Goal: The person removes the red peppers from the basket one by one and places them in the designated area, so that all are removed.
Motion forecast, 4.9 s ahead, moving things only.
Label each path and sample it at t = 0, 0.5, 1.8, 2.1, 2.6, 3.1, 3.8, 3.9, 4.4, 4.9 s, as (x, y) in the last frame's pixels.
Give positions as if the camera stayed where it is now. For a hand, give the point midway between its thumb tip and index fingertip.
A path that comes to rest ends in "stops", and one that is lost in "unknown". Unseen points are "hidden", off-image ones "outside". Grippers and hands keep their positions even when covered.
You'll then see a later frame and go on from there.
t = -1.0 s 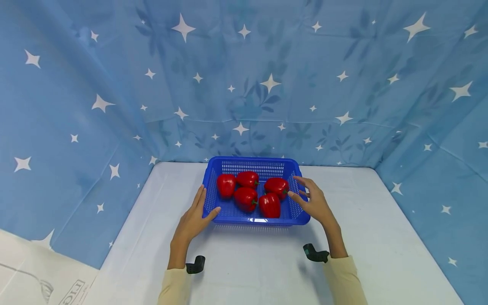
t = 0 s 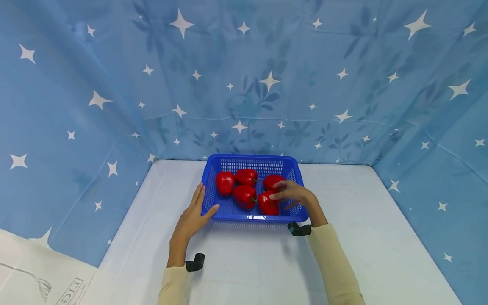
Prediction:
red bell pepper: (268, 203) (268, 203) (268, 204) (269, 204) (270, 202) (270, 199) (276, 187) (278, 184) (303, 168) (320, 174)
right hand: (277, 193) (271, 194) (271, 199) (273, 198) (274, 198) (275, 191) (283, 180) (285, 178) (311, 166) (329, 172)

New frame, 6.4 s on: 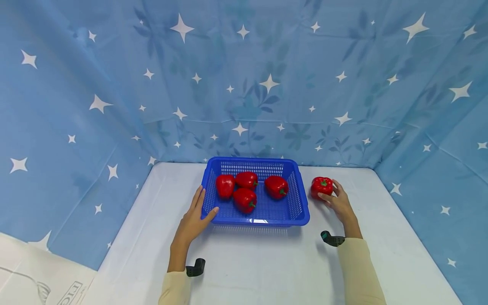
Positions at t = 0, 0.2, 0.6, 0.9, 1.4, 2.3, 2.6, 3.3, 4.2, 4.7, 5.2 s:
right hand: (331, 186) (331, 187) (331, 188) (335, 189) (345, 192) (354, 177) (336, 168) (296, 166) (280, 172) (278, 175) (278, 180)

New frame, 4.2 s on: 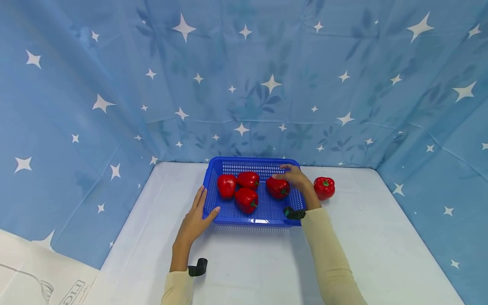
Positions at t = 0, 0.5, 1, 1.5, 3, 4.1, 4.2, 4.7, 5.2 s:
red bell pepper: (278, 187) (278, 187) (278, 188) (277, 188) (278, 183) (280, 176) stops
right hand: (281, 172) (280, 175) (280, 180) (279, 183) (281, 178) (284, 172) (284, 172) (283, 172) (289, 171)

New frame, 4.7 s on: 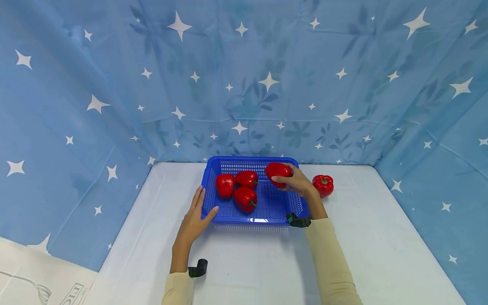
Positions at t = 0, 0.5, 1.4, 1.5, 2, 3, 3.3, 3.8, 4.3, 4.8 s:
red bell pepper: (278, 175) (279, 172) (286, 172) (287, 172) (292, 169) (324, 160) (341, 160) (353, 178) (351, 189) (346, 191)
right hand: (282, 171) (288, 169) (288, 167) (288, 167) (297, 165) (333, 157) (351, 158) (364, 176) (362, 186) (357, 187)

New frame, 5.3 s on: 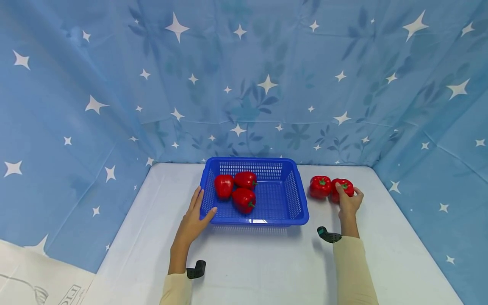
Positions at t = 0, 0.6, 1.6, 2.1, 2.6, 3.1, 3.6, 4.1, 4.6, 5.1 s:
right hand: (354, 186) (354, 185) (356, 186) (357, 187) (363, 185) (366, 169) (339, 146) (299, 148) (271, 164) (260, 174)

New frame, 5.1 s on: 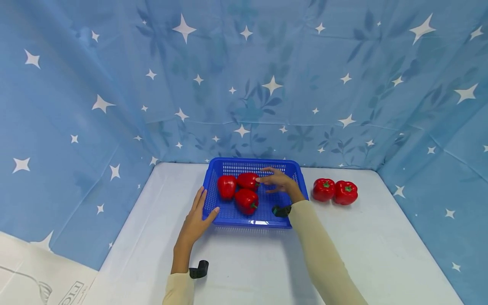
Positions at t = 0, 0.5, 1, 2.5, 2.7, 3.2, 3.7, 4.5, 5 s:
red bell pepper: (249, 181) (249, 181) (248, 181) (253, 179) (255, 178) (258, 174) (262, 174) (267, 170) (273, 168)
right hand: (263, 175) (257, 178) (255, 179) (260, 176) (261, 175) (263, 170) (269, 169) (274, 164) (281, 160)

